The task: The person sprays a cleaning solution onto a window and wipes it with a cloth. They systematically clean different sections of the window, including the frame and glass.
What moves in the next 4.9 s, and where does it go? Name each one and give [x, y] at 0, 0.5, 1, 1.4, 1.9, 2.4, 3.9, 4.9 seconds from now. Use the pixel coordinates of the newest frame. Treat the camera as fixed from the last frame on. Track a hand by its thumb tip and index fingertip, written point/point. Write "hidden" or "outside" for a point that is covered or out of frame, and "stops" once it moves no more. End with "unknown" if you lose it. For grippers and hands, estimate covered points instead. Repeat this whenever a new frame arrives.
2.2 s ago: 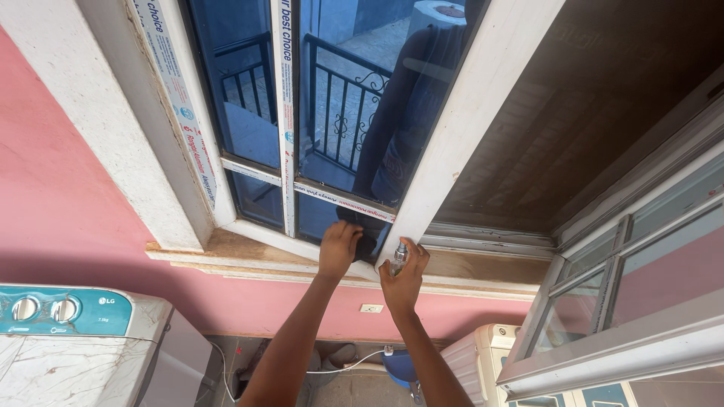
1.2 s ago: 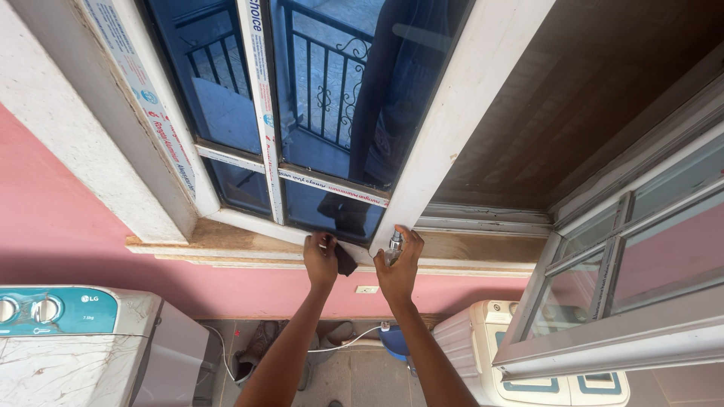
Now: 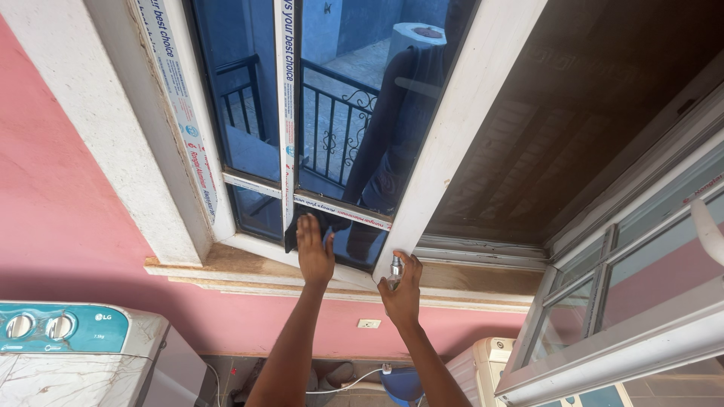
black cloth: [301, 230] [366, 242] [320, 245] [344, 250] [337, 265] [311, 261] [312, 226] [326, 223]
left hand: [334, 233]/[317, 214] [373, 248]/[371, 235] [311, 232]/[308, 216] [360, 261]/[372, 251] [335, 271]/[340, 258] [312, 273]/[311, 261] [313, 222]/[306, 211] [335, 225]/[326, 213]
right hand: [382, 281]/[397, 251] [381, 279]/[396, 248] [389, 265]/[399, 234] [387, 270]/[401, 242] [379, 272]/[395, 252] [377, 273]/[394, 254] [373, 280]/[385, 252] [376, 281]/[387, 253]

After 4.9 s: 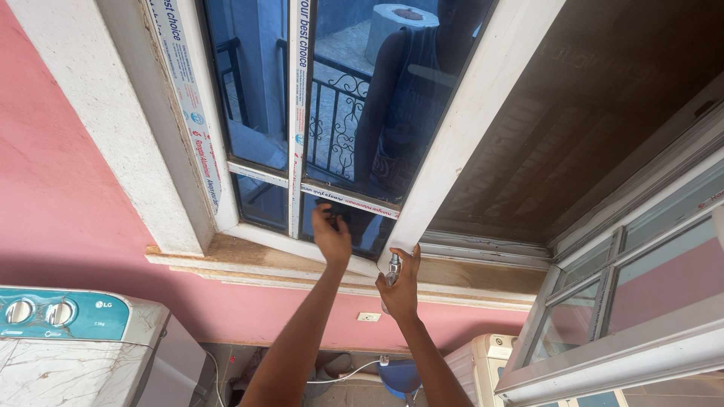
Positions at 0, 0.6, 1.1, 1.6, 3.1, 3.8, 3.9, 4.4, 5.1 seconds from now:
black cloth: [333, 217] [312, 221] [316, 233] [370, 258] [360, 227] [357, 227] [368, 239] [297, 215] [374, 212]
small clear spray bottle: [393, 269] [393, 269] [391, 269] [394, 268] [400, 272] [397, 271] [397, 271] [373, 272] [393, 253]
left hand: [341, 219]/[332, 207] [311, 226]/[306, 200] [330, 255]/[310, 226] [376, 246]/[372, 239] [367, 219]/[357, 219] [367, 226]/[359, 219] [375, 244]/[372, 234] [304, 220]/[297, 212] [377, 221]/[375, 206]
right hand: [381, 276]/[394, 248] [381, 276]/[393, 247] [379, 276]/[391, 247] [381, 275]/[393, 247] [387, 278]/[400, 250] [385, 279]/[396, 251] [385, 277]/[398, 249] [365, 266]/[376, 251] [384, 256]/[394, 234]

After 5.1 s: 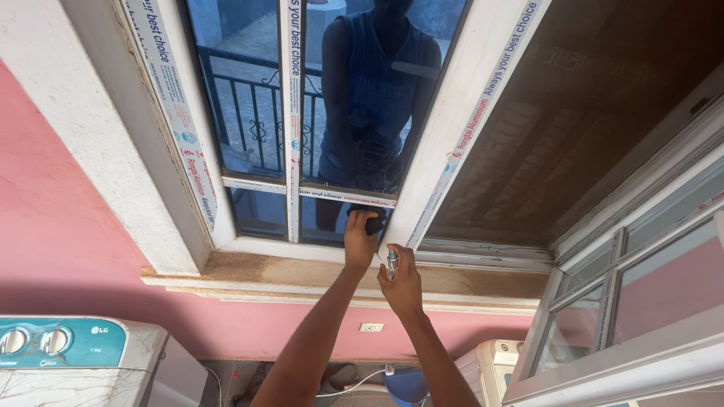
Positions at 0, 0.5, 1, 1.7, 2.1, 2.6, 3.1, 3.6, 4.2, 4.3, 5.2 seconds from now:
black cloth: [370, 223] [344, 229] [368, 210] [359, 237] [342, 233] [356, 234] [351, 253] [303, 225] [310, 250] [308, 246] [341, 264]
small clear spray bottle: [391, 265] [397, 262] [395, 258] [407, 241] [412, 231] [399, 254] [399, 259] [398, 261] [397, 261] [396, 259] [401, 261]
white window sash with blue tinted glass: [338, 99] [336, 97] [330, 101] [330, 105] [332, 104] [329, 115] [329, 115] [330, 113] [335, 111] [334, 107] [339, 116]
left hand: [373, 231]/[371, 216] [342, 235]/[339, 228] [383, 216]/[369, 206] [355, 247]/[359, 246] [344, 241]/[346, 237] [362, 232]/[350, 223] [341, 254]/[346, 247] [339, 230]/[302, 212] [334, 255]/[300, 243] [334, 247]/[299, 239] [339, 282]/[355, 259]
right hand: [382, 268]/[391, 245] [387, 264]/[396, 241] [384, 258]/[396, 237] [394, 244]/[407, 223] [398, 235]/[412, 212] [385, 257]/[401, 233] [386, 263]/[400, 238] [384, 266]/[397, 240] [383, 266]/[396, 239] [383, 267]/[395, 239] [389, 267]/[402, 240]

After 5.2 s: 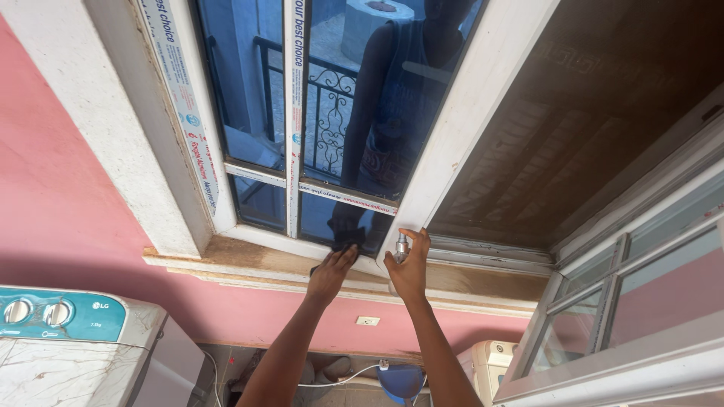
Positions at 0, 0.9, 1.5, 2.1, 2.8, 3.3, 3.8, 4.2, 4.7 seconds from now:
black cloth: [340, 250] [202, 225] [207, 235] [253, 190] [255, 197] [233, 195] [266, 200] [247, 211] [244, 193]
small clear spray bottle: [400, 249] [271, 230] [271, 218] [289, 193] [290, 188] [294, 186] stops
white window sash with blue tinted glass: [347, 102] [332, 81] [332, 81] [337, 77] [342, 81] [343, 85] [341, 81] stops
left hand: [338, 268]/[355, 246] [201, 234]/[194, 217] [201, 235]/[192, 230] [258, 193]/[248, 181] [266, 192]/[255, 183] [239, 193]/[230, 186] [269, 209]/[271, 196] [261, 222]/[259, 213] [249, 189]/[242, 180]
right hand: [388, 254]/[403, 229] [274, 236]/[270, 219] [271, 219]/[268, 206] [287, 200]/[286, 182] [291, 193]/[290, 172] [293, 192]/[292, 170] stops

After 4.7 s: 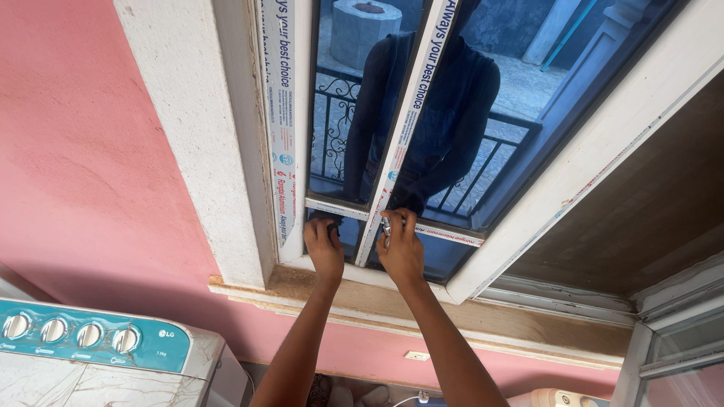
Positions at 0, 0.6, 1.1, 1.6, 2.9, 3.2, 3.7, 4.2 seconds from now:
black cloth: [329, 231] [322, 247] [322, 226] [348, 241] [428, 187] [442, 189] [464, 154] [519, 54]
small clear spray bottle: [386, 230] [385, 231] [384, 230] [385, 228] [569, 208] [544, 226] [590, 163] [581, 159]
white window sash with blue tinted glass: [443, 119] [443, 122] [443, 124] [440, 130] [495, 88] [508, 85] [548, 87] [561, 85]
left hand: [333, 227]/[328, 217] [328, 259]/[333, 250] [329, 220]/[319, 216] [355, 248]/[353, 237] [436, 186]/[434, 175] [448, 189]/[446, 178] [467, 158]/[466, 147] [545, 90]/[541, 38]
right hand: [385, 234]/[387, 212] [384, 235]/[385, 213] [384, 234]/[386, 213] [383, 236]/[385, 214] [557, 197]/[578, 186] [534, 217]/[551, 206] [578, 153]/[603, 138] [566, 153]/[589, 136]

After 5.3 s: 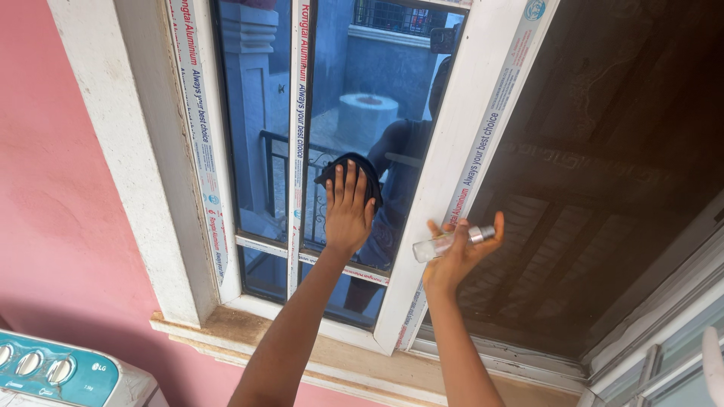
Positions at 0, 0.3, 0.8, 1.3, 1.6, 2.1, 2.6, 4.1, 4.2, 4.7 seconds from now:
black cloth: [351, 181] [347, 199] [321, 246] [320, 243] [331, 200] [331, 197] [345, 138] [268, 259] [276, 252] [309, 215]
small clear spray bottle: [450, 243] [409, 253] [399, 240] [416, 169] [381, 181] [395, 106] [446, 109] [366, 171] [375, 170] [400, 247]
left hand: [371, 199]/[361, 170] [365, 221]/[363, 195] [332, 266]/[336, 247] [335, 262]/[336, 239] [349, 218]/[340, 193] [347, 216]/[340, 188] [366, 159]/[359, 125] [261, 267]/[263, 254] [269, 257]/[271, 244] [311, 215]/[301, 209]
right hand: [444, 225]/[479, 209] [391, 251]/[427, 213] [389, 236]/[400, 211] [406, 177]/[417, 139] [376, 184]/[377, 150] [389, 114]/[396, 66] [438, 122]/[457, 76] [363, 177]/[364, 145] [370, 174]/[375, 144] [394, 250]/[400, 221]

